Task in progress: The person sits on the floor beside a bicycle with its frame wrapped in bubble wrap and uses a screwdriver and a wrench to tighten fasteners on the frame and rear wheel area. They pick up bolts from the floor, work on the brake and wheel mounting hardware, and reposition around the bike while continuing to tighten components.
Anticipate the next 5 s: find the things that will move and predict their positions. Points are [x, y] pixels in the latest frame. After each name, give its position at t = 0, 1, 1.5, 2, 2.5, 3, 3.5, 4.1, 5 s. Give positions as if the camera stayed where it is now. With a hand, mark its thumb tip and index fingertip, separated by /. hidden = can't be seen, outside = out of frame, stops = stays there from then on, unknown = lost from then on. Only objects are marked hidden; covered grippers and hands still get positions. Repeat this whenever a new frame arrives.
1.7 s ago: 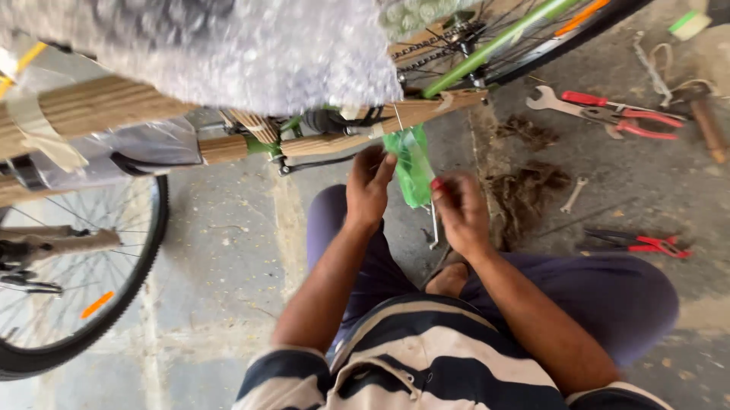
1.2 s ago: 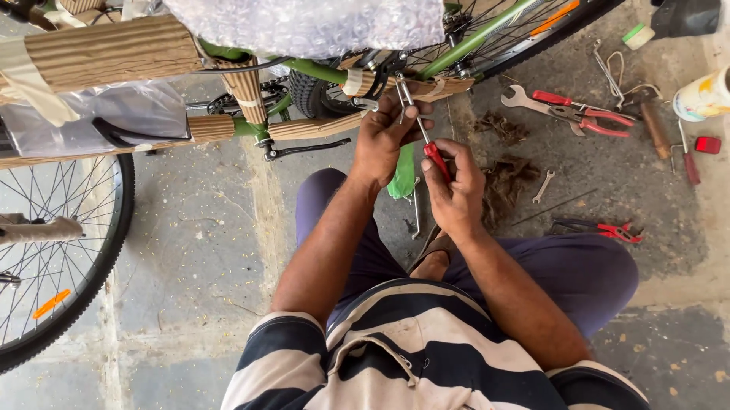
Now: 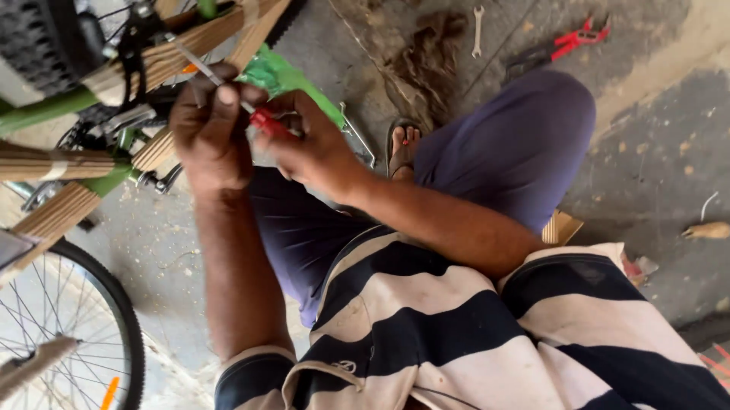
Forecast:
red-handled screwdriver: [245, 106] [279, 84] [266, 77] [274, 78] [273, 73] [269, 75] [278, 77] [268, 79] [248, 75]
left hand: [229, 92]/[230, 78] [258, 65]/[259, 45] [258, 46]/[253, 38] [263, 56]/[260, 36] [238, 42]/[216, 21] [236, 27]/[228, 12] [233, 41]/[224, 23] [224, 46]/[210, 11] [222, 33]/[205, 10]
right hand: [265, 137]/[281, 106] [294, 97]/[291, 67] [288, 88]/[273, 55] [287, 104]/[281, 64] [291, 97]/[286, 63] [298, 96]/[281, 77] [292, 85]/[282, 62] [290, 110]/[285, 69] [282, 102]/[255, 84]

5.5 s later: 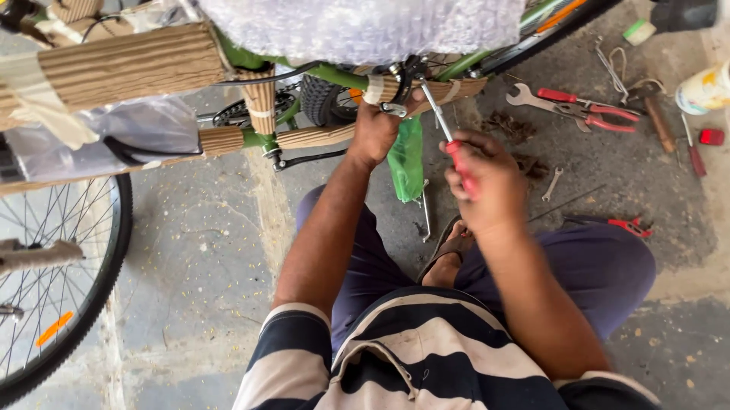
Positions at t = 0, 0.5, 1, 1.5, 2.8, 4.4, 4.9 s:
red-handled screwdriver: [449, 139] [460, 107] [449, 150] [442, 143] [439, 135] hidden [557, 153]
L-shaped steel socket wrench: [427, 212] [427, 212] [427, 212] [427, 212] [427, 212] [479, 189] [560, 134]
left hand: [418, 99]/[417, 81] [413, 105]/[410, 93] [403, 117]/[405, 111] [409, 108]/[402, 104] [410, 98]/[405, 94] unknown
right hand: [462, 149]/[458, 135] [468, 113]/[477, 97] [446, 163]/[453, 143] [441, 164]/[440, 144] [445, 157]/[446, 141] [480, 200]/[486, 198] [565, 130]/[565, 127]

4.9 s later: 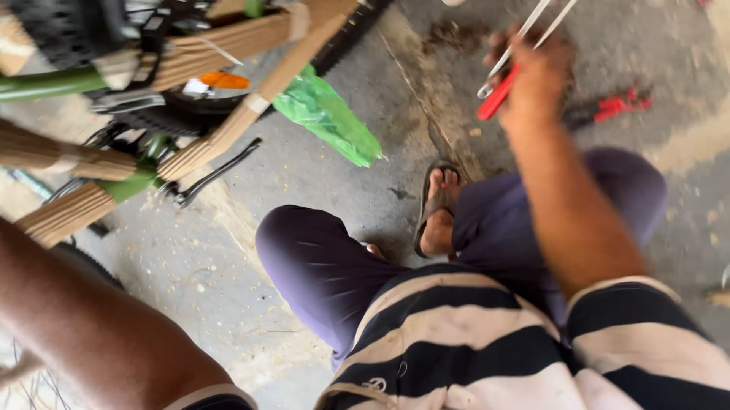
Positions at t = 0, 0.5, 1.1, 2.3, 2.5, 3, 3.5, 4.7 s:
red-handled screwdriver: [519, 68] [494, 64] hidden hidden hidden hidden hidden hidden
L-shaped steel socket wrench: [516, 43] outside [563, 189] hidden hidden hidden hidden hidden
green bicycle wrapped in cardboard and bubble wrap: [80, 157] [80, 157] [80, 157] [80, 157] [80, 157] [261, 89] [331, 90] [250, 332]
right hand: [520, 34]/[520, 30] [463, 58]/[460, 68] [521, 187]/[526, 172] unknown

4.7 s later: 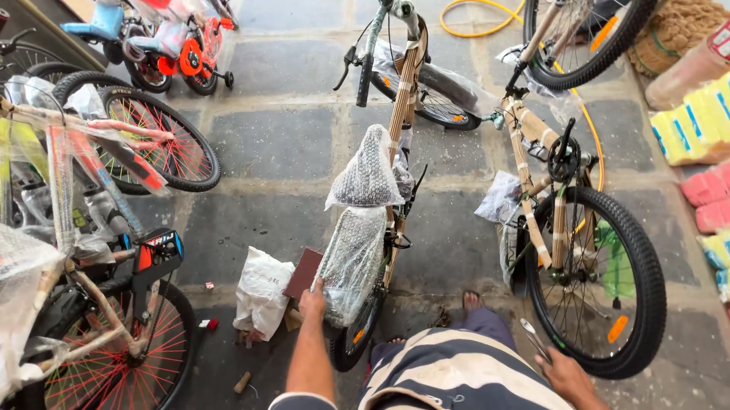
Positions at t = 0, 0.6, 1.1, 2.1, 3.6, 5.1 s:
red-handled screwdriver: hidden hidden hidden [390, 143] hidden [467, 245]
L-shaped steel socket wrench: [536, 341] [554, 213] [438, 148] [348, 108] [448, 160] [437, 222]
left hand: [322, 270]/[307, 282] [374, 277]/[356, 282] [445, 142]/[461, 143] [357, 124]/[362, 128] [454, 164]/[447, 181] [438, 230]/[449, 229]
right hand: [527, 348]/[538, 347] [545, 229]/[545, 227] [463, 168]/[456, 160] [420, 16]/[423, 17] outside [358, 164]/[343, 160]

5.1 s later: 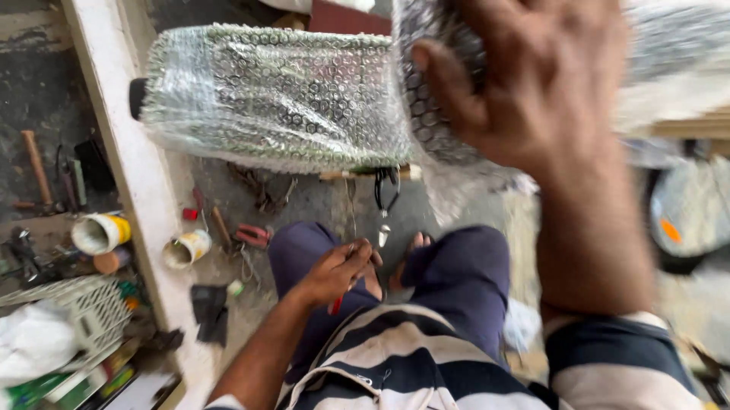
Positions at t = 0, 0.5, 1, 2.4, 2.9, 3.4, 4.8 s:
red-handled screwdriver: [342, 296] [346, 281] [334, 289] [400, 240] [384, 276] [375, 279] [393, 334]
L-shaped steel socket wrench: [374, 251] [339, 207] [336, 206] [422, 209] stops
left hand: [367, 248]/[375, 264] [329, 189]/[346, 203] [331, 191]/[344, 206] [388, 190]/[376, 181] [384, 183]/[385, 151] [393, 180]/[399, 150] [398, 150]/[392, 131]

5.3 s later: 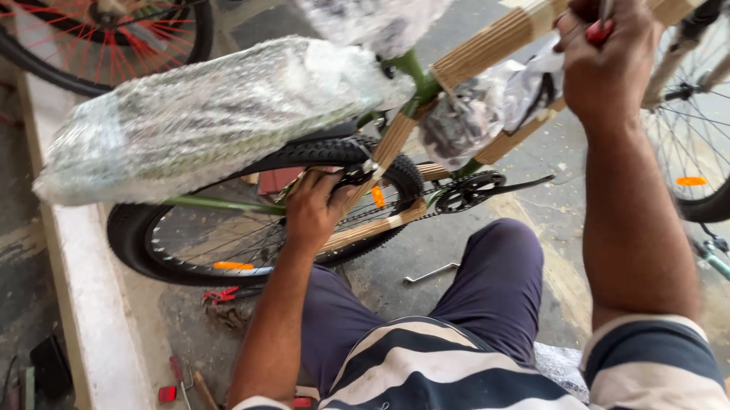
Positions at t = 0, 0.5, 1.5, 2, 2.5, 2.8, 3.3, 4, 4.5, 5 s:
red-handled screwdriver: [600, 25] [560, 52] [427, 247] [394, 281] [392, 281] [354, 322] stops
L-shaped steel socket wrench: [431, 274] [431, 274] [431, 274] [437, 275] [441, 275] [444, 275] [427, 259] [386, 220] [392, 206] [382, 209]
left hand: [355, 187]/[343, 174] [346, 189]/[336, 177] [346, 186]/[338, 170] [348, 186]/[334, 175] [370, 204]/[364, 199] [360, 198]/[343, 190] [370, 224]/[337, 176] [355, 199]/[348, 165] [348, 188]/[351, 176] [347, 185]/[347, 174]
right hand: [570, 21]/[575, 17] [486, 70]/[489, 49] [418, 247]/[414, 240] [401, 295]/[393, 278] [417, 295]/[412, 292] [402, 295]/[402, 290] [387, 266]/[385, 267] [377, 222]/[382, 217] [361, 209]/[366, 202] [358, 206]/[363, 204]

